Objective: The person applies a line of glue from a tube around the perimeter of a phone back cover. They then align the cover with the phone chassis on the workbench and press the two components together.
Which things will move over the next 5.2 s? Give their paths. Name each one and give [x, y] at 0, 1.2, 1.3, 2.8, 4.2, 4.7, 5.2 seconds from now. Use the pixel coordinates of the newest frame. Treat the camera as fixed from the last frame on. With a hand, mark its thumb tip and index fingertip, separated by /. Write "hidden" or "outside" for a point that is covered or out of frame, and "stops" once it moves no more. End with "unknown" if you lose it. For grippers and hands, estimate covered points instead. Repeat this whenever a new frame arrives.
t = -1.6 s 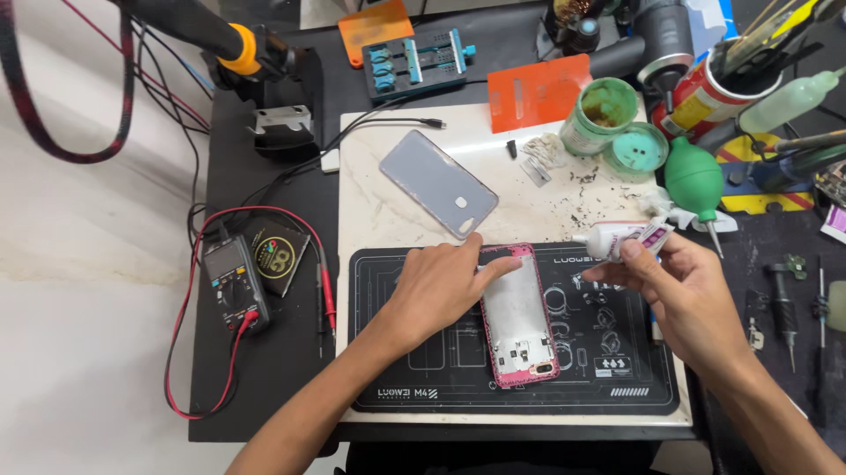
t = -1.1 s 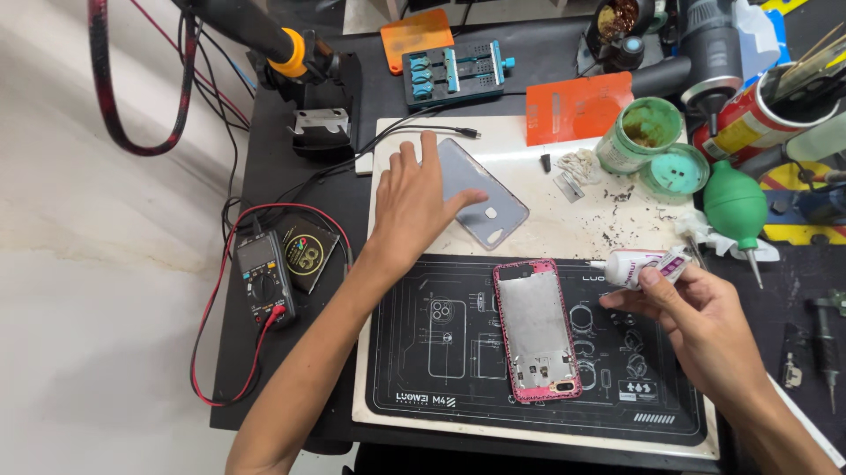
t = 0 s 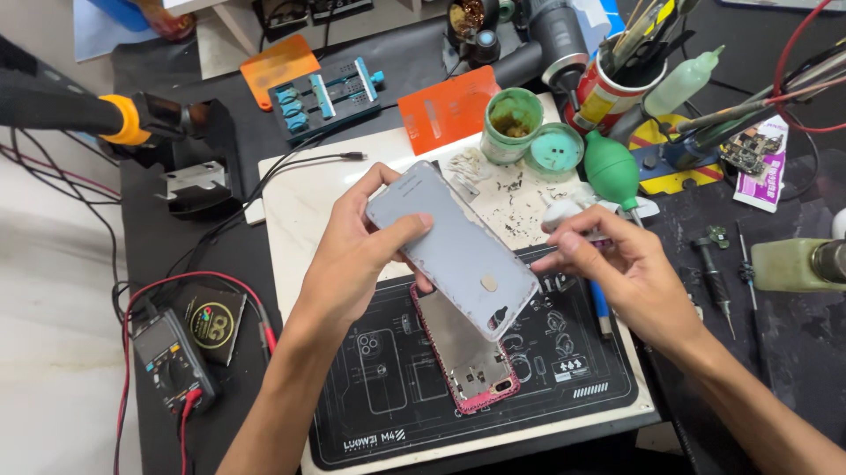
grey phone back cover: [452, 251] [465, 260] [460, 264] [510, 347] [505, 345] stops
white and purple glue tube: [568, 222] [554, 233] [551, 229] [582, 271] [587, 271] stops
left hand: [428, 216]/[417, 203] [466, 240]/[462, 195] [462, 239]/[461, 196] [500, 270]/[564, 315] [492, 265]/[557, 310] [489, 265]/[558, 306] [485, 264]/[555, 299]
right hand: [568, 241]/[554, 242] [542, 268]/[536, 252] [546, 262]/[534, 248] [596, 281]/[580, 248] [605, 281]/[584, 246] [613, 285]/[585, 247] [612, 282]/[588, 246]

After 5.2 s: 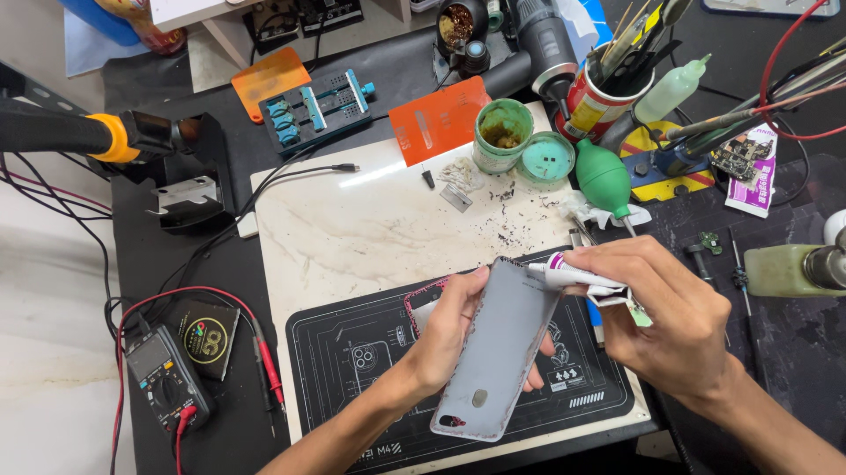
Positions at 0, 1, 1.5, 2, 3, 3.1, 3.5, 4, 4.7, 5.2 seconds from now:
grey phone back cover: [496, 350] [493, 346] [492, 345] [490, 344] [484, 338] [484, 338] [483, 337] [481, 321] [552, 334] [554, 357]
white and purple glue tube: [582, 276] [586, 275] [587, 274] [588, 273] [591, 272] [591, 272] [591, 272] [639, 238] [587, 306] [558, 323]
left hand: [478, 271]/[549, 304] [471, 265]/[543, 304] [468, 264]/[543, 300] [466, 264]/[542, 296] [455, 259]/[534, 292] [455, 258]/[532, 289] [453, 258]/[530, 290] [438, 237]/[500, 223] [517, 402]/[521, 273] [515, 412]/[503, 302]
right hand: [605, 288]/[580, 253] [606, 285]/[583, 249] [606, 283]/[583, 249] [596, 280]/[585, 251] [591, 276]/[588, 248] [593, 274]/[589, 247] [596, 277]/[588, 248] [627, 247]/[624, 221] [573, 310]/[577, 276] [568, 324]/[551, 298]

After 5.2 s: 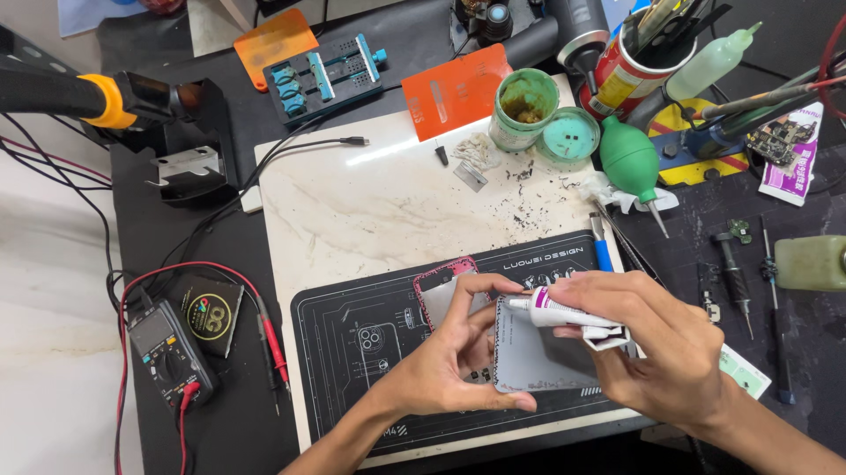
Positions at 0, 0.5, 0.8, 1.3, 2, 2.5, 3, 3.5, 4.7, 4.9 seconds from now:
grey phone back cover: [566, 348] [565, 351] [565, 351] [564, 349] [563, 346] [560, 344] [558, 342] [558, 340] [548, 338] [545, 337]
white and purple glue tube: [572, 314] [572, 312] [575, 310] [577, 308] [581, 305] stops
left hand: [523, 404]/[514, 290] [525, 407]/[515, 293] [524, 409]/[511, 294] [524, 408]/[511, 291] [522, 404]/[507, 289] [520, 403]/[503, 287] [518, 400]/[502, 285] [512, 398]/[497, 285] [501, 396]/[487, 275] [498, 398]/[485, 277]
right hand: [583, 315]/[567, 288] [590, 313]/[570, 288] [598, 311]/[576, 286] [599, 312]/[575, 282] [603, 309]/[580, 278] stops

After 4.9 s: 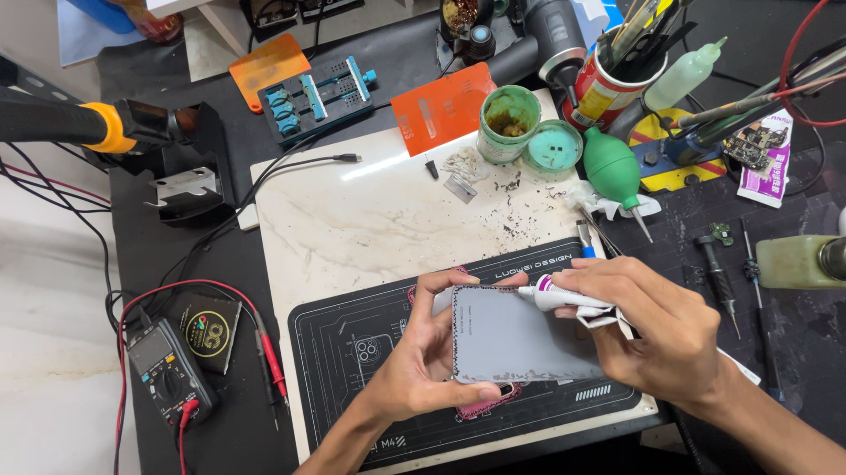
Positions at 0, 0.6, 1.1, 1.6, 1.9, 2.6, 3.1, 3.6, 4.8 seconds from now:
grey phone back cover: [535, 335] [531, 334] [527, 332] [523, 329] [521, 327] [515, 323] [510, 320] [505, 319] [455, 296]
white and purple glue tube: [574, 301] [576, 299] [578, 296] [580, 292] [583, 290] [585, 284] [590, 281] [591, 279] [626, 265]
left hand: [492, 396]/[475, 279] [488, 397]/[470, 279] [483, 394]/[465, 276] [478, 394]/[458, 275] [475, 390]/[456, 273] [470, 385]/[449, 269] [467, 383]/[444, 268] [461, 378]/[435, 265] [377, 274]/[423, 217]
right hand: [588, 301]/[567, 273] [583, 300]/[571, 272] [585, 296]/[571, 271] [596, 294]/[575, 266] [598, 290]/[576, 264] [600, 288]/[580, 259] [604, 287]/[582, 259] [604, 286]/[583, 254] [604, 272]/[608, 237]

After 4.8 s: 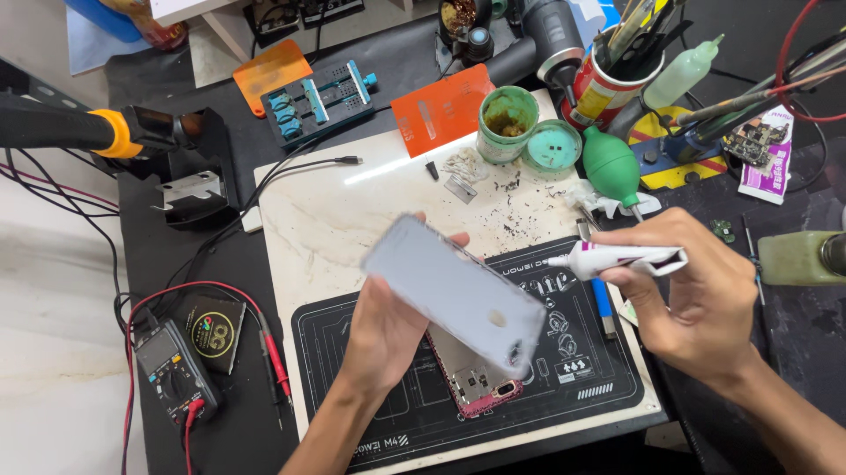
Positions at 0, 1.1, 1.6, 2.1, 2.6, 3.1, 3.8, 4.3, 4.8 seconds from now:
grey phone back cover: [453, 293] [471, 237] [472, 238] [469, 238] [470, 239] [473, 241] [463, 237] [462, 234] [458, 232]
white and purple glue tube: [624, 260] [574, 276] [571, 278] [572, 281] [573, 279] [571, 279] [571, 283] [570, 286] [568, 289]
left hand: [376, 271]/[422, 215] [410, 173]/[497, 161] [412, 172]/[497, 161] [405, 171]/[494, 161] [407, 174]/[497, 161] [410, 175]/[501, 163] [398, 174]/[485, 156] [394, 177]/[480, 154] [388, 177]/[475, 155]
right hand: [602, 268]/[606, 232] [566, 280]/[566, 253] [572, 285]/[562, 258] [573, 284]/[564, 260] [581, 280]/[567, 254] [576, 282]/[564, 257] [577, 284]/[562, 257] [580, 288]/[561, 261] [570, 293]/[562, 269]

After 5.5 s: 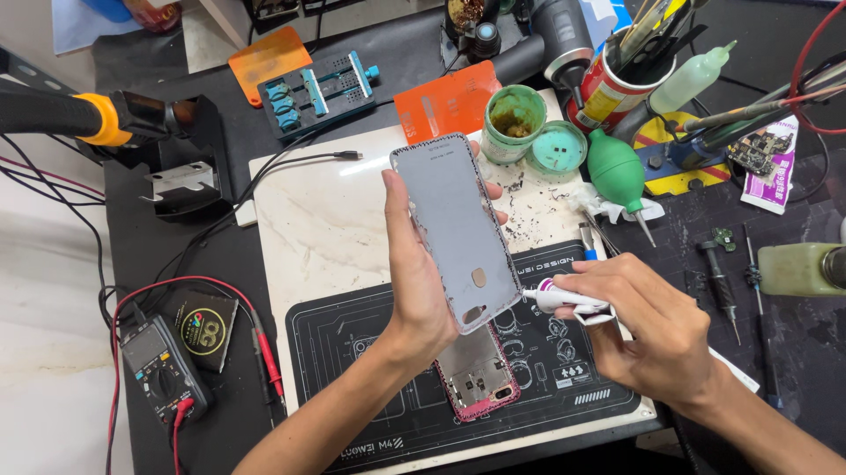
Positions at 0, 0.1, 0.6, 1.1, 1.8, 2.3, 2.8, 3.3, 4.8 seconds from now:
grey phone back cover: [456, 232] [455, 233] [457, 232] [460, 233] [466, 236] [469, 236] [471, 237] [475, 239] [489, 244]
white and purple glue tube: [572, 301] [572, 301] [567, 308] [563, 311] [558, 315] [555, 320] [549, 327] [546, 331] [538, 344]
left hand: [384, 177]/[474, 151] [383, 175]/[474, 150] [389, 173]/[479, 147] [390, 174]/[481, 154] [398, 174]/[489, 158] [402, 176]/[490, 161] [404, 174]/[495, 156] [409, 177]/[497, 158] [429, 188]/[509, 172]
right hand: [578, 305]/[566, 281] [573, 303]/[566, 281] [575, 311]/[560, 290] [571, 313]/[555, 290] [570, 320]/[551, 296] [566, 323]/[551, 301] [550, 334]/[542, 304] [545, 338]/[538, 308] [551, 345]/[531, 317]

